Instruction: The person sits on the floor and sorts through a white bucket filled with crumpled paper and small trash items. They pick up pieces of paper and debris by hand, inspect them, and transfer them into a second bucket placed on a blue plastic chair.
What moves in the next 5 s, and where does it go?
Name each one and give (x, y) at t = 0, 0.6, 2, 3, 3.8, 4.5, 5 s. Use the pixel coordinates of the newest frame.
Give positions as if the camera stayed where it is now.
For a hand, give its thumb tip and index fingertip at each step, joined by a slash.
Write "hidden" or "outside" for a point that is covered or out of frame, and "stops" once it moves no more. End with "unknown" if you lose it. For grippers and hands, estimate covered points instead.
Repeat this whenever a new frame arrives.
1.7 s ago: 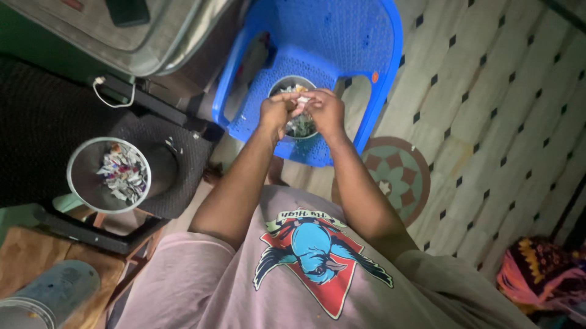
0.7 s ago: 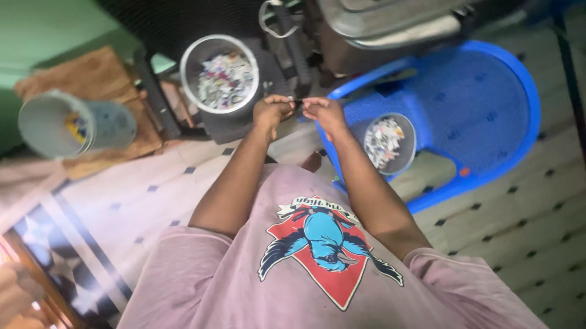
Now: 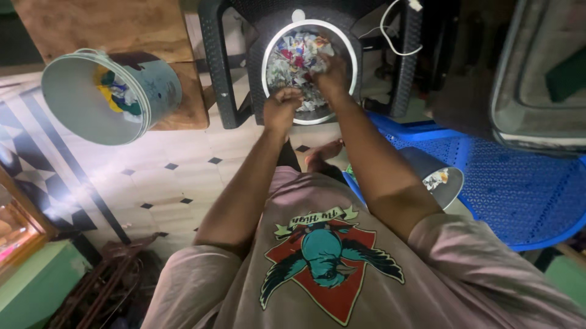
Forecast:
crumpled white printed paper scrap: hidden (314, 80) (449, 155) hidden hidden hidden hidden
crumpled white printed paper scrap: hidden hidden hidden hidden hidden (314, 86) (340, 136)
left hand: (299, 101)/(301, 92) (298, 109)/(298, 102) (447, 160)/(456, 149) (401, 137)/(401, 131) (308, 124)/(307, 110) (297, 113)/(300, 104) (339, 145)/(342, 130)
right hand: (311, 74)/(318, 55) (316, 82)/(315, 74) (455, 156)/(450, 152) (411, 138)/(404, 132) (318, 110)/(312, 102) (318, 91)/(315, 85) (354, 139)/(345, 130)

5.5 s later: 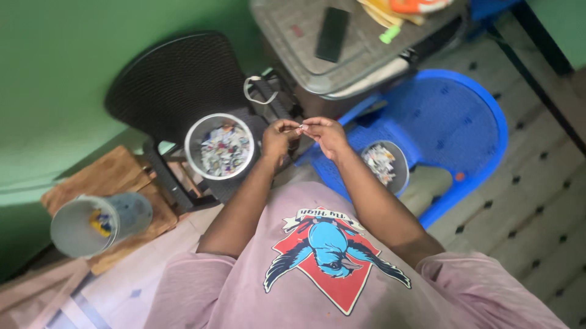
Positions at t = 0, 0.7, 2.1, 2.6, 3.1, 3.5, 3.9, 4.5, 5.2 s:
yellow-orange paper scrap: hidden hidden hidden (247, 111) (250, 115) (292, 112) (351, 122) (386, 162) (386, 162)
left hand: (300, 131)/(298, 127) (352, 134)/(356, 123) (236, 132)/(240, 128) (234, 122)/(234, 118) (247, 121)/(245, 109) (290, 107)/(293, 106) (351, 114)/(352, 117) (323, 124)/(323, 121) (237, 137)/(243, 136)
right hand: (308, 127)/(305, 122) (378, 141)/(379, 134) (249, 112)/(250, 92) (248, 114)/(248, 109) (257, 116)/(251, 115) (294, 113)/(292, 110) (352, 119)/(355, 116) (356, 129)/(353, 121) (245, 133)/(240, 130)

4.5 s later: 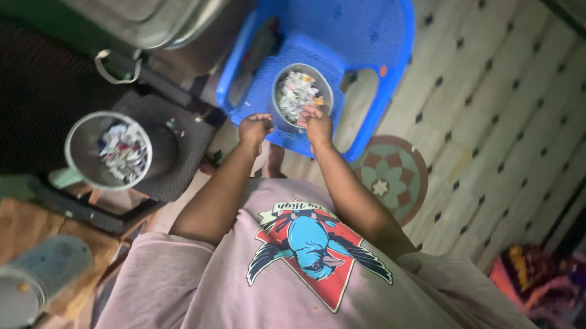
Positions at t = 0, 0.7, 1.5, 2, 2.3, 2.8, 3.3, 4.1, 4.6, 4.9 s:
crumpled white paper scrap: hidden hidden hidden (200, 124) (178, 142) (182, 144) (228, 131) hidden hidden hidden
left hand: (270, 122)/(271, 117) (175, 172)/(183, 167) (189, 166)/(189, 160) (183, 165)/(187, 160) (168, 159)/(166, 151) (173, 153)/(174, 145) (224, 136)/(226, 130) (333, 98)/(325, 88) (255, 120)/(256, 118) (210, 135)/(215, 133)
right hand: (308, 117)/(303, 108) (182, 166)/(175, 163) (206, 130)/(205, 112) (199, 127)/(201, 124) (187, 141)/(186, 135) (189, 141)/(186, 137) (235, 127)/(233, 122) (360, 111)/(358, 107) (302, 104)/(297, 101) (230, 120)/(226, 120)

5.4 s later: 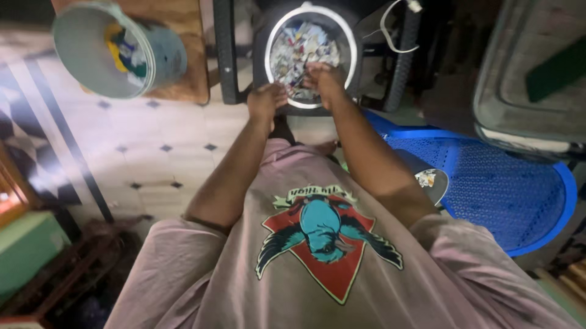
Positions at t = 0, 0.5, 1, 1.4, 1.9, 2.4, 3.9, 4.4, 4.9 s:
twisted white paper scrap: hidden hidden (312, 61) (354, 54) (428, 108) (450, 162) hidden hidden hidden
left hand: (277, 87)/(281, 86) (271, 86)/(276, 84) (293, 57)/(296, 49) (354, 60)/(356, 56) (422, 114)/(426, 111) (450, 162)/(448, 156) (269, 78)/(273, 72) (271, 78)/(275, 80) (306, 64)/(312, 53)
right hand: (312, 72)/(307, 67) (294, 79)/(288, 73) (324, 66)/(320, 57) (362, 62)/(363, 55) (428, 116)/(425, 110) (449, 169)/(457, 162) (288, 72)/(280, 61) (290, 57)/(279, 40) (328, 66)/(324, 57)

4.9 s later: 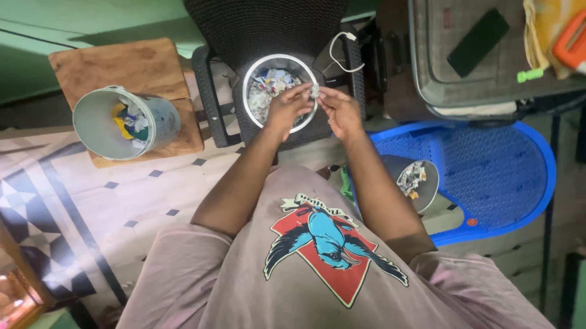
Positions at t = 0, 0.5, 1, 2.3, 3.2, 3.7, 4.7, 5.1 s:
white and blue paper scrap: (314, 92) (377, 124) (434, 155) hidden hidden hidden hidden hidden
left hand: (305, 97)/(310, 87) (373, 123)/(373, 116) (427, 155)/(428, 152) (281, 127)/(284, 124) (286, 122)/(286, 114) (289, 123)/(287, 112) (249, 110)/(251, 107) (284, 97)/(288, 95)
right hand: (324, 97)/(320, 90) (382, 127)/(383, 118) (433, 169)/(437, 156) (305, 118)/(300, 110) (316, 106)/(317, 93) (293, 124)/(290, 118) (297, 93)/(293, 87) (334, 84)/(329, 78)

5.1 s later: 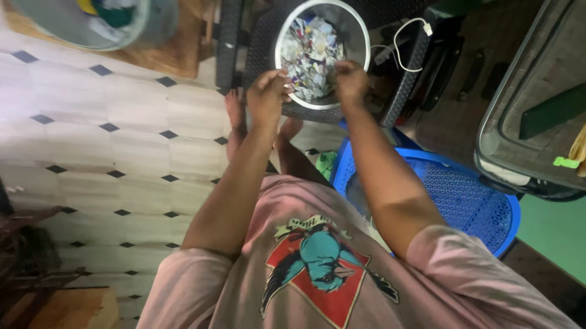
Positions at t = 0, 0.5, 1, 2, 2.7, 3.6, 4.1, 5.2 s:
purple scrap: hidden (327, 51) (330, 87) (284, 98) hidden hidden hidden hidden
crumpled off-white paper scrap: hidden hidden hidden hidden hidden hidden (343, 66) (361, 101)
left hand: (282, 75)/(287, 73) (277, 78)/(280, 77) (330, 104)/(323, 77) (281, 92)/(276, 84) (238, 99)/(239, 93) (292, 88)/(294, 84) (304, 91)/(308, 83) (363, 99)/(366, 92)
right hand: (339, 69)/(336, 60) (331, 48)/(330, 41) (350, 90)/(343, 80) (290, 102)/(285, 93) (310, 71)/(313, 56) (327, 76)/(326, 77) (359, 70)/(354, 64) (371, 105)/(371, 95)

